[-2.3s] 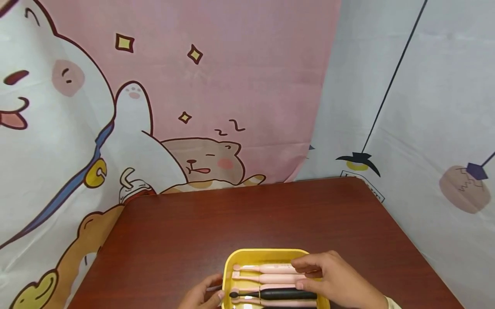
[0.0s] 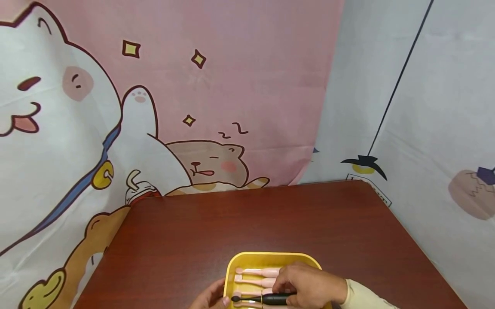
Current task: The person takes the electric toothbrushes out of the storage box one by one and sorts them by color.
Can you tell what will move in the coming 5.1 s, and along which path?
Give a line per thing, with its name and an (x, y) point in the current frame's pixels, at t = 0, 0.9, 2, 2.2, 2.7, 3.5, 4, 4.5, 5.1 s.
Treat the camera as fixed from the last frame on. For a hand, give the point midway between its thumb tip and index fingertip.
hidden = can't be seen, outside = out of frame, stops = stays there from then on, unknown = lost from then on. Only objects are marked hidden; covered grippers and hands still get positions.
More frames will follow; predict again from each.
black electric toothbrush: (277, 299) (276, 286) (247, 220) (244, 218) (237, 226) stops
right hand: (286, 301) (282, 287) (252, 221) (248, 219) (243, 226) (242, 228) (245, 228) (252, 233) (259, 261)

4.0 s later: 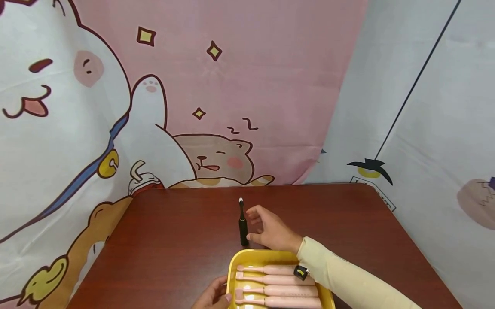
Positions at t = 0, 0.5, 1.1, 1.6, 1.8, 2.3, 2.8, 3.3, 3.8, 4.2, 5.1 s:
right hand: (252, 225) (259, 230) (266, 259) (275, 288) (278, 293) (276, 301) (277, 308) outside outside outside outside

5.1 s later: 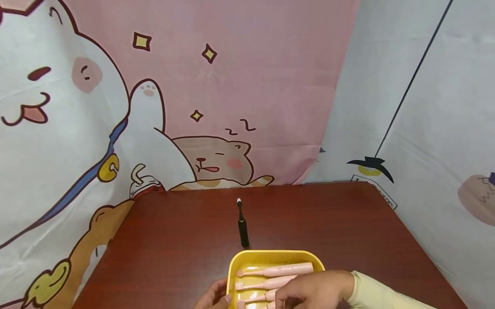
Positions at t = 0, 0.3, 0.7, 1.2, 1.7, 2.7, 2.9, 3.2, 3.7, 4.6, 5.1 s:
black electric toothbrush: hidden (285, 298) (286, 279) (274, 245) (259, 215) (254, 224) stops
right hand: outside (291, 300) (287, 274) (277, 234) (266, 207) (259, 218) (259, 219) (259, 221) (262, 222) (274, 263) (277, 298)

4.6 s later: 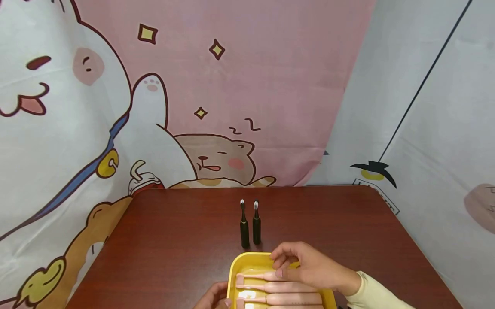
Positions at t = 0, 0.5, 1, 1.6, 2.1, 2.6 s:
right hand: (279, 268) (280, 304) outside outside unknown

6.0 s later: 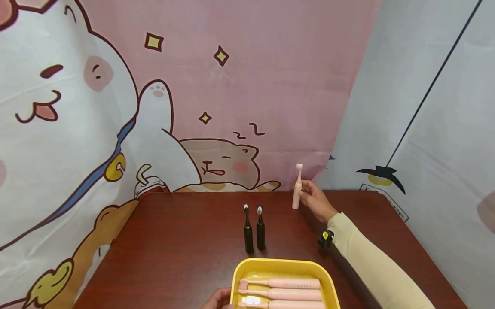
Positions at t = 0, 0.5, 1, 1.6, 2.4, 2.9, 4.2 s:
pink electric toothbrush: (285, 305) (285, 305) (285, 305) (285, 305) outside outside (290, 303)
right hand: (303, 187) (312, 189) (306, 226) (283, 292) unknown

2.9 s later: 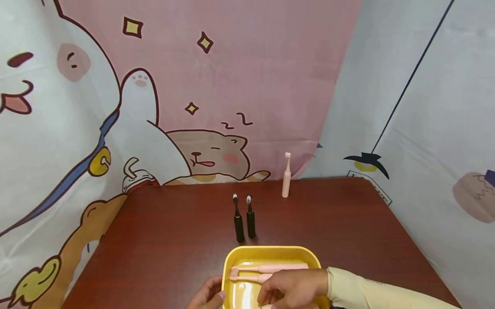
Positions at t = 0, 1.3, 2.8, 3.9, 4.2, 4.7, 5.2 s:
pink electric toothbrush: (269, 306) (275, 288) (299, 204) (298, 178) stops
right hand: outside (274, 291) (301, 197) (304, 170) (302, 170) (303, 172) (306, 174)

